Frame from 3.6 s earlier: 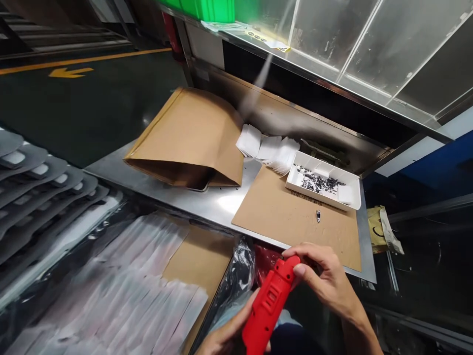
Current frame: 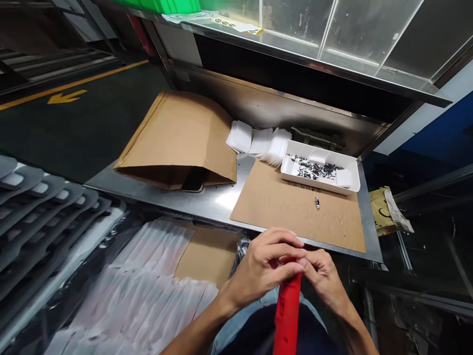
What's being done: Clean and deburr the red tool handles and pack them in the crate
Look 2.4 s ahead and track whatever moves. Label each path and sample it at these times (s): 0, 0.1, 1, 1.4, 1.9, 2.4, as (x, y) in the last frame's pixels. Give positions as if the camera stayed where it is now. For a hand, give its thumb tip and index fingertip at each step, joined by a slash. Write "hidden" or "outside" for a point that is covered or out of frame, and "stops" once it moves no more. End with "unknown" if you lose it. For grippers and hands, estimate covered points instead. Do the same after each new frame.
red tool handle with black grip: (287, 316) (286, 316) (284, 313) (283, 314) (279, 319) (279, 320)
left hand: (304, 267)/(309, 260) (300, 252)/(306, 255) (291, 246)/(294, 260) (287, 268)/(299, 256) (293, 272)/(297, 264) (297, 271)/(295, 262)
right hand: (294, 258)/(289, 284) (297, 257)/(301, 289) (294, 256)/(302, 286) (293, 258)/(302, 282) (294, 258)/(296, 289) (296, 258)/(279, 284)

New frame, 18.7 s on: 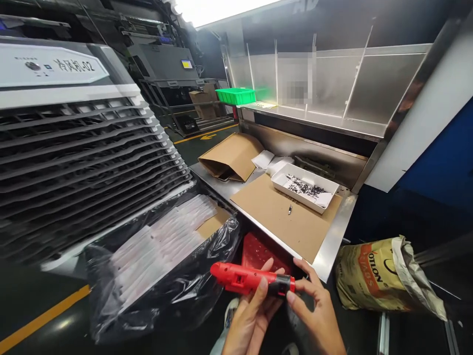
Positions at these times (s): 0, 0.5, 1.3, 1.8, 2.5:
red tool handle with black grip: (253, 281) (210, 234) (185, 197) (175, 200) (203, 189)
left hand: (263, 278)/(266, 260) (216, 230)/(224, 225) (189, 193)/(201, 195) (189, 196)/(196, 194) (205, 186)/(211, 190)
right hand: (286, 296)/(283, 289) (227, 237)/(230, 236) (196, 198)/(199, 201) (199, 196)/(198, 198) (238, 205)/(236, 214)

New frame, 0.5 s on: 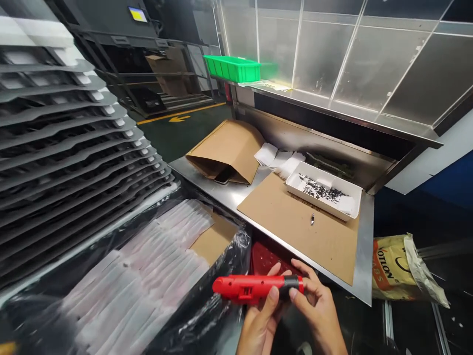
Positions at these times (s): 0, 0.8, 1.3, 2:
red tool handle with black grip: (259, 288) (196, 223) (187, 235) (225, 211)
left hand: (274, 286)/(274, 268) (205, 219)/(218, 216) (211, 228)/(218, 220) (228, 207)/(236, 211)
right hand: (288, 292)/(282, 282) (217, 226)/(218, 227) (224, 224)/(221, 226) (290, 237)/(283, 247)

